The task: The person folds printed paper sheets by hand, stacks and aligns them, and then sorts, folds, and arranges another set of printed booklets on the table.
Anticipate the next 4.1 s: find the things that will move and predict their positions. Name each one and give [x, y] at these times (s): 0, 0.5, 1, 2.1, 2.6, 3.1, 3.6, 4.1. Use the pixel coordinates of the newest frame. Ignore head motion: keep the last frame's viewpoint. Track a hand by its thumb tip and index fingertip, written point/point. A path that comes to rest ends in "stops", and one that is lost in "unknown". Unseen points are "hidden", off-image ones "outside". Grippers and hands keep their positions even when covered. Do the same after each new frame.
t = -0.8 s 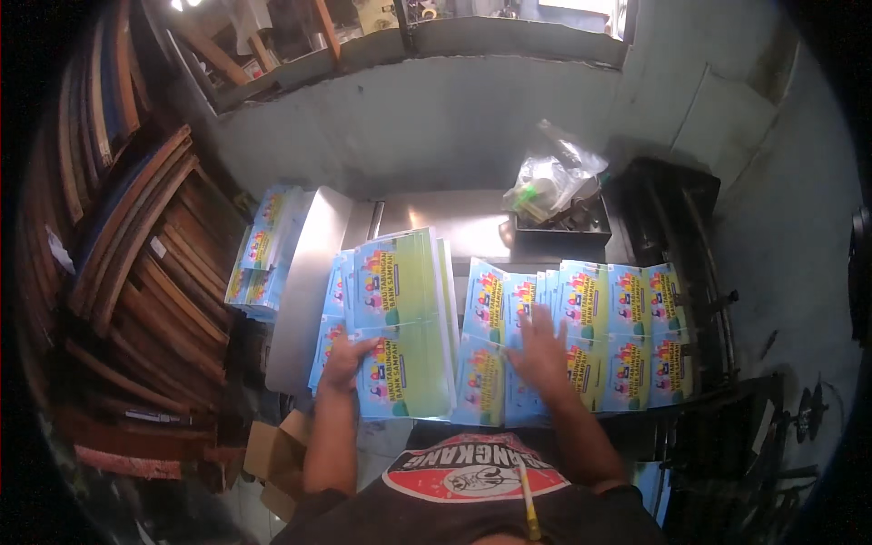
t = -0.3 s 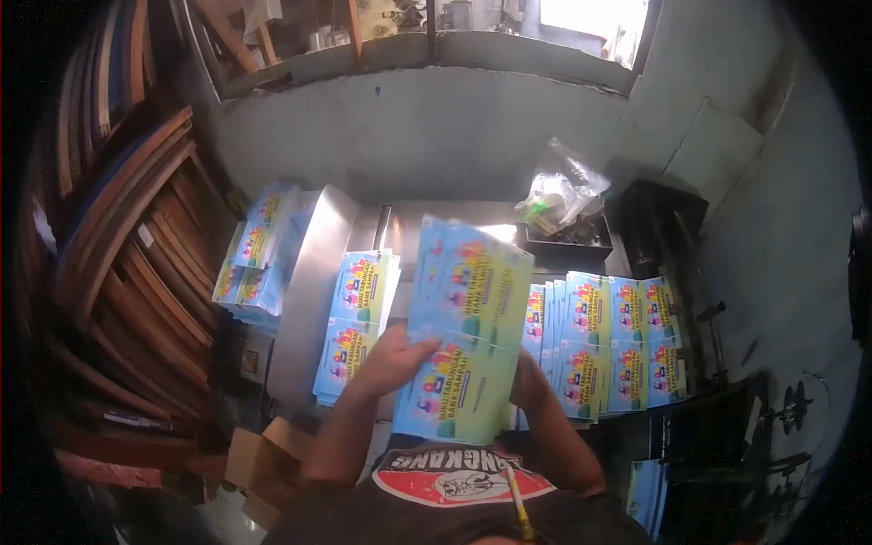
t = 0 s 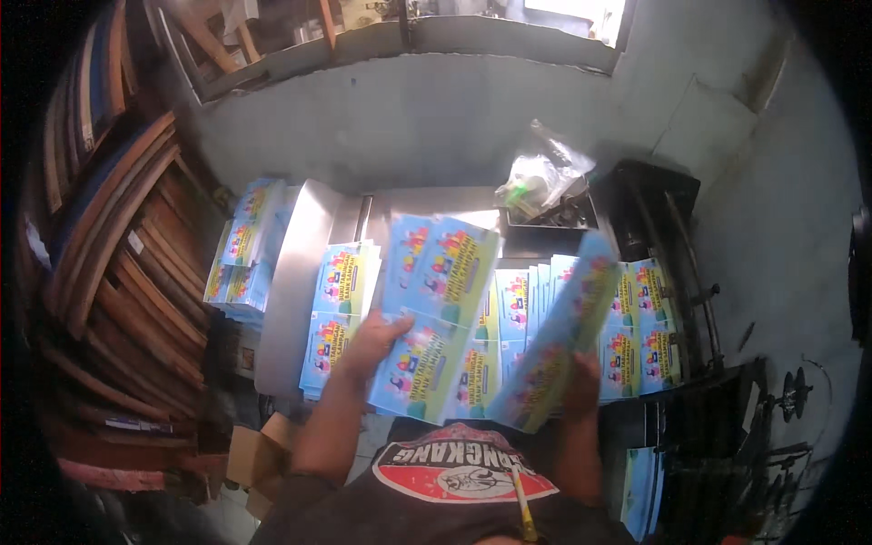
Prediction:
stack of blue printed sheets: [559, 334] [574, 330] [497, 334] [501, 325] [515, 328] [505, 326] [561, 290] [458, 320]
stack of blue printed sheets: [432, 316] [435, 336] [441, 310] stops
stack of blue printed sheets: hidden hidden hidden hidden [477, 285] [449, 267] [409, 297] [397, 289]
left hand: [415, 318]/[420, 308] [418, 338]/[396, 321] [469, 347]/[468, 344] [481, 334]/[479, 322] [427, 301]/[425, 282] [412, 323]/[405, 305] [387, 345]/[383, 330] [402, 338]/[405, 329]
right hand: [574, 356]/[566, 328] [592, 352]/[591, 323] [526, 358]/[515, 329] [520, 357]/[505, 336] [501, 365]/[495, 342] [498, 367]/[499, 344] [563, 335]/[554, 322] [507, 337]/[504, 332]

